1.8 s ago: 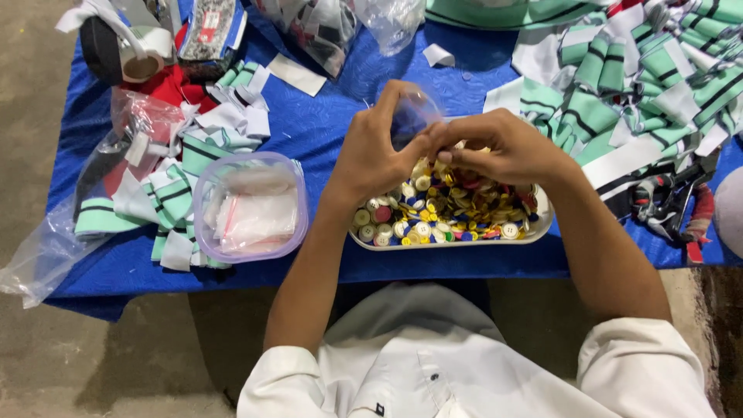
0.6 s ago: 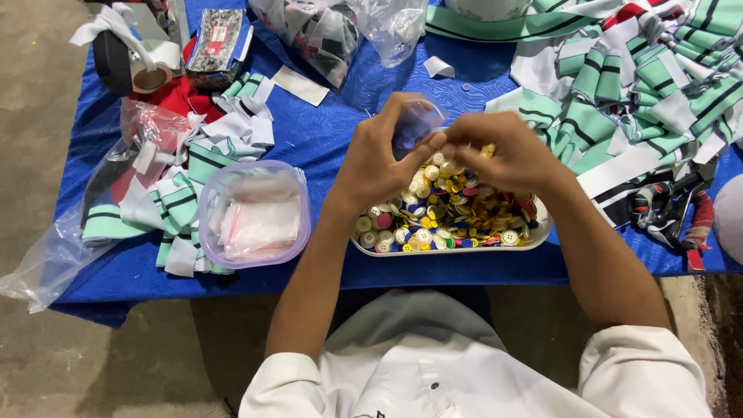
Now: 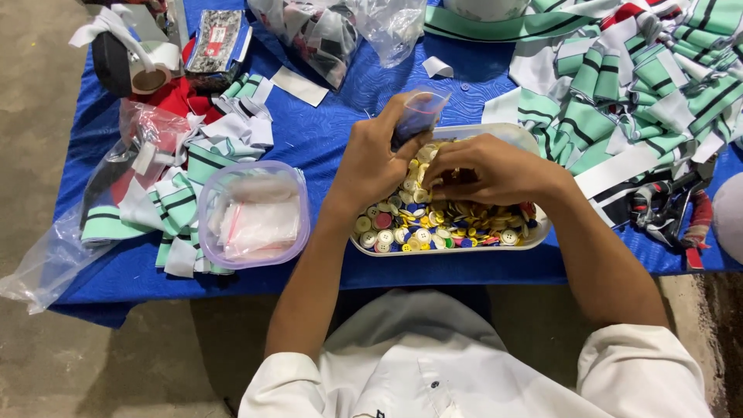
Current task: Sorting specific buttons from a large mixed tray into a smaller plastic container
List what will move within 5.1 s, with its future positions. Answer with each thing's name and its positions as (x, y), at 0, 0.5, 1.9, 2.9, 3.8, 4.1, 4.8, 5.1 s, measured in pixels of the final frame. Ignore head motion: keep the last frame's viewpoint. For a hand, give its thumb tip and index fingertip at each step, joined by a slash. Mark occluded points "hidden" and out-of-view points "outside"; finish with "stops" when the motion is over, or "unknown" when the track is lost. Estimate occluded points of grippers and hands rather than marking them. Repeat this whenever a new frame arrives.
small clear zip bag of blue buttons: (419, 116) (409, 110) (412, 115) (426, 139) (410, 116) (414, 123) stops
left hand: (429, 139)/(428, 96) (425, 132)/(421, 103) (415, 135)/(423, 96) (444, 158)/(431, 143) (426, 125)/(422, 103) (434, 128)/(427, 121) (440, 134)/(430, 126) (440, 136)/(431, 127)
right hand: (436, 198)/(423, 185) (446, 167)/(428, 162) (447, 188)/(437, 177) (453, 135)/(451, 123) (431, 213)/(414, 191) (436, 181)/(423, 180) (448, 160)/(437, 169) (441, 175)/(430, 166)

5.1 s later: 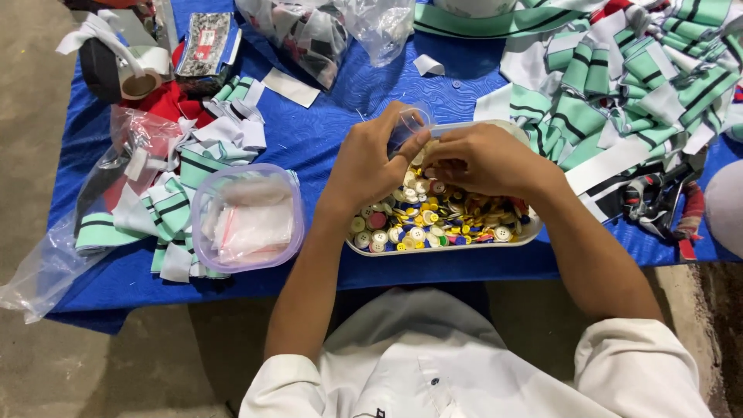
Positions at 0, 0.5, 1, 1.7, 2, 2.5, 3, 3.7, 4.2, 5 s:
small clear zip bag of blue buttons: (407, 127) (410, 130) (415, 133) (420, 137) (408, 123) (412, 122) (406, 115) (407, 116) (408, 118) (420, 144)
left hand: (433, 135)/(424, 126) (434, 137)/(423, 130) (434, 141)/(423, 131) (441, 154)/(420, 142) (434, 141)/(422, 116) (429, 144)/(425, 121) (425, 135)/(422, 109) (421, 139)/(420, 114) (424, 138)/(422, 115) (437, 164)/(426, 138)
right hand: (436, 174)/(425, 165) (436, 182)/(426, 171) (446, 132)/(441, 122) (457, 116)/(449, 105) (429, 180)/(420, 166) (434, 193)/(419, 186) (443, 146)/(420, 147) (427, 196)/(413, 183) (433, 201)/(423, 190) (449, 141)/(440, 133)

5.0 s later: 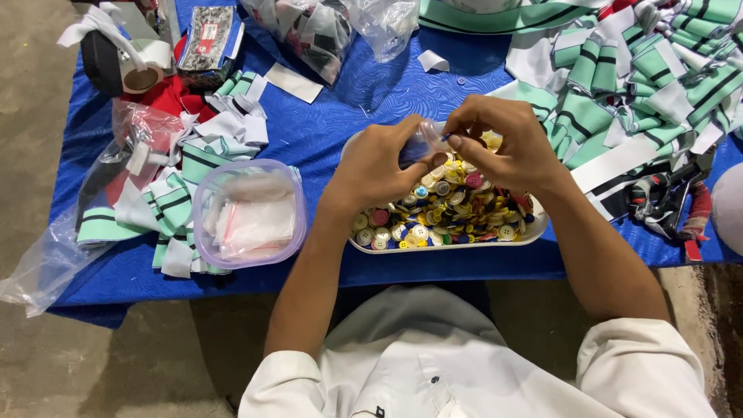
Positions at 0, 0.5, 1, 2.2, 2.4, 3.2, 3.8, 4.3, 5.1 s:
small clear zip bag of blue buttons: (423, 140) (422, 138) (403, 116) (426, 135) (426, 138) (425, 137) (420, 130) (423, 132) (425, 137)
left hand: (440, 161)/(429, 134) (442, 165)/(430, 142) (420, 138)/(413, 103) (424, 162)/(437, 124) (434, 164)/(437, 135) (431, 163)/(436, 132) (442, 152)/(433, 126) (442, 149)/(427, 135) (435, 157)/(427, 140)
right hand: (453, 137)/(444, 130) (455, 122)/(439, 118) (433, 196)/(420, 195) (458, 128)/(453, 117) (456, 118)/(453, 108) (459, 111)/(456, 105) (445, 138)/(439, 134) (462, 110)/(454, 106) (457, 125)/(451, 118)

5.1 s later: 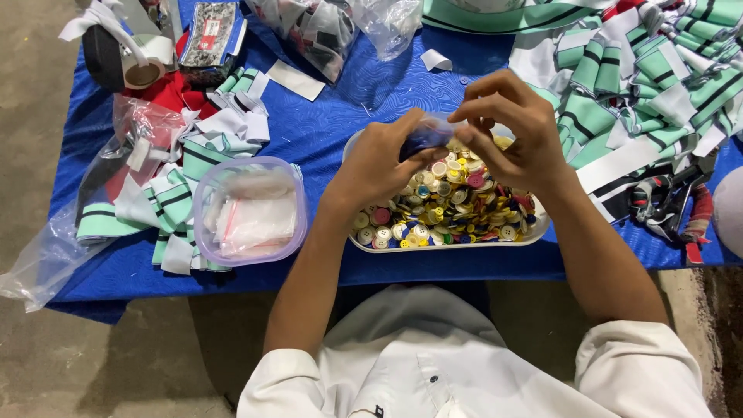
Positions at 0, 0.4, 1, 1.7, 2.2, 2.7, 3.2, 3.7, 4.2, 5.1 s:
small clear zip bag of blue buttons: (427, 135) (436, 136) (430, 131) (426, 135) (426, 140) (424, 140) (426, 137) (424, 142) (407, 122) (412, 121)
left hand: (438, 155)/(430, 138) (450, 170)/(442, 132) (427, 151)/(439, 132) (429, 152)/(428, 147) (445, 161)/(422, 152) (441, 157)/(437, 155) (424, 153)/(450, 130) (433, 166)/(431, 142) (442, 134)/(421, 121) (442, 124)/(418, 122)
right hand: (460, 123)/(454, 116) (457, 121)/(461, 115) (450, 129)/(447, 123) (448, 132)/(436, 129) (447, 140)/(427, 129) (445, 139)/(429, 129) (444, 141)/(430, 126) (442, 144)/(436, 147) (445, 150)/(428, 137) (430, 205)/(418, 190)

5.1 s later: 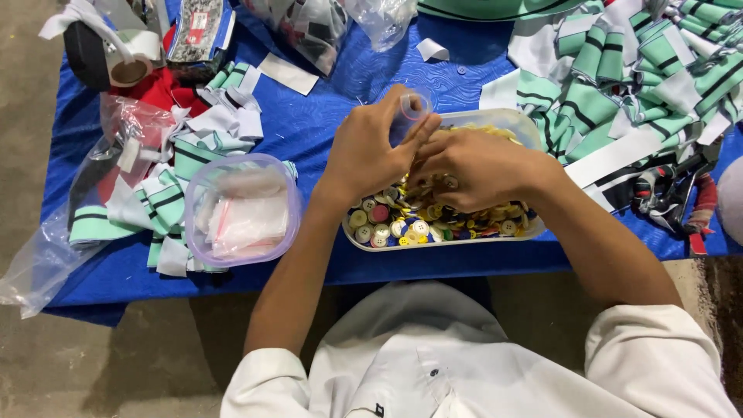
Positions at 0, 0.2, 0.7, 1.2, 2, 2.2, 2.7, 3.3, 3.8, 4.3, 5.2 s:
small clear zip bag of blue buttons: (407, 116) (406, 119) (410, 123) (413, 135) (422, 145) (423, 132) (410, 112) (418, 120) (426, 137) (422, 132) (422, 130)
left hand: (439, 118)/(414, 116) (439, 126)/(417, 123) (438, 127)/(416, 126) (439, 139)/(409, 137) (447, 171)/(423, 140) (433, 173)/(436, 127) (428, 136)/(426, 93) (433, 140)/(429, 112) (441, 161)/(430, 140) (445, 160)/(420, 142) (412, 149)/(422, 133)
right hand: (428, 201)/(416, 186) (426, 197)/(414, 184) (434, 188)/(415, 175) (445, 172)/(438, 156) (443, 140)/(432, 127) (478, 96)/(462, 91) (454, 178)/(431, 170) (441, 157)/(432, 160) (453, 125)/(452, 121) (442, 131)/(441, 120) (441, 135)/(435, 123)

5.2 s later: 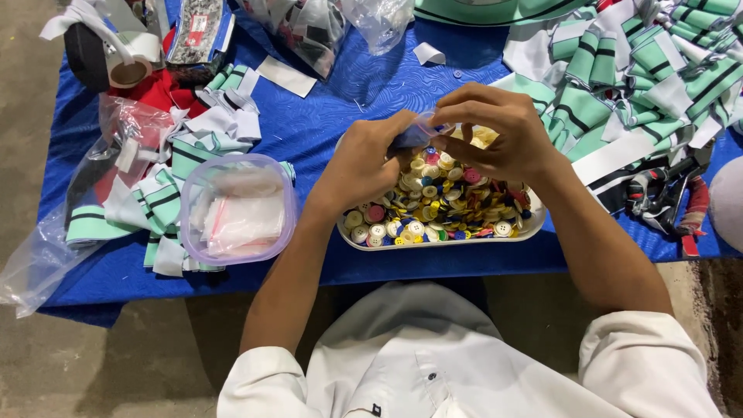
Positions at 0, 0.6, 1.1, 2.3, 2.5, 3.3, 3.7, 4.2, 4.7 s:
left hand: (408, 152)/(417, 135) (434, 168)/(434, 128) (427, 155)/(433, 123) (411, 158)/(417, 145) (406, 155)/(408, 157) (408, 152)/(423, 137) (396, 150)/(413, 141) (433, 161)/(422, 143) (435, 160)/(414, 149)
right hand: (436, 137)/(429, 125) (434, 143)/(428, 126) (434, 138)/(433, 118) (434, 141)/(427, 114) (436, 144)/(427, 115) (436, 136)/(429, 114) (437, 143)/(429, 120) (439, 134)/(431, 109) (437, 140)/(428, 116)

